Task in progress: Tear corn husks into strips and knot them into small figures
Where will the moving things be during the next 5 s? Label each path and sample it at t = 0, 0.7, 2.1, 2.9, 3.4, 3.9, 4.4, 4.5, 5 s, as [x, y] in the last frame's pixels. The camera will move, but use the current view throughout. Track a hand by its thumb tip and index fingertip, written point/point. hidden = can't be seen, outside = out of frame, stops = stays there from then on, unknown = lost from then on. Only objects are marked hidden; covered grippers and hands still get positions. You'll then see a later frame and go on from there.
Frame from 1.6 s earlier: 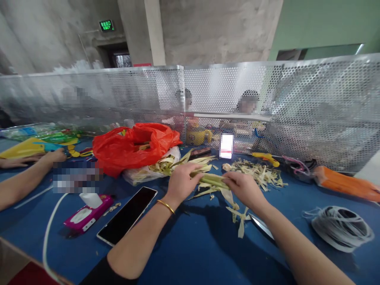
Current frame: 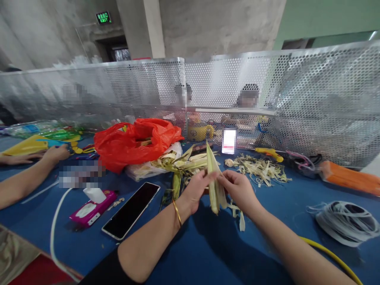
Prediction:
pointed yellow-green corn husk: [213, 179] [205, 170] [213, 176] [222, 167] [226, 169] [219, 179] [216, 179] [216, 179] [213, 180]
thin pale corn husk leaf: [221, 188] [224, 171] [230, 192] [230, 192] [230, 192] hidden hidden hidden hidden
left hand: [219, 173]/[219, 173] [209, 172]/[207, 171] [216, 175]/[215, 178] [215, 184]/[219, 181] [216, 178]/[214, 175] [214, 177]/[215, 179] [218, 174]/[213, 178] stops
right hand: [217, 176]/[221, 184] [227, 168]/[231, 178] [225, 172]/[222, 175] [217, 174]/[221, 178] [224, 172]/[225, 178] [221, 182]/[221, 179] [222, 179]/[219, 178] [220, 178]/[219, 178] [221, 175]/[224, 179]

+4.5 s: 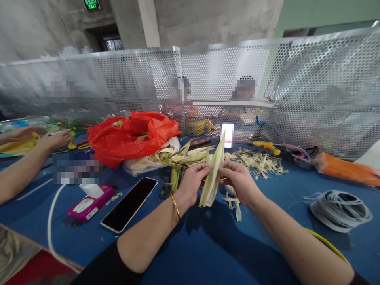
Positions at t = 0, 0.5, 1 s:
pointed yellow-green corn husk: [214, 172] [210, 173] [204, 169]
narrow green corn husk strip: hidden [220, 172] [226, 161]
left hand: [215, 167]/[211, 171] [213, 167]/[209, 171] [208, 165]/[204, 164]

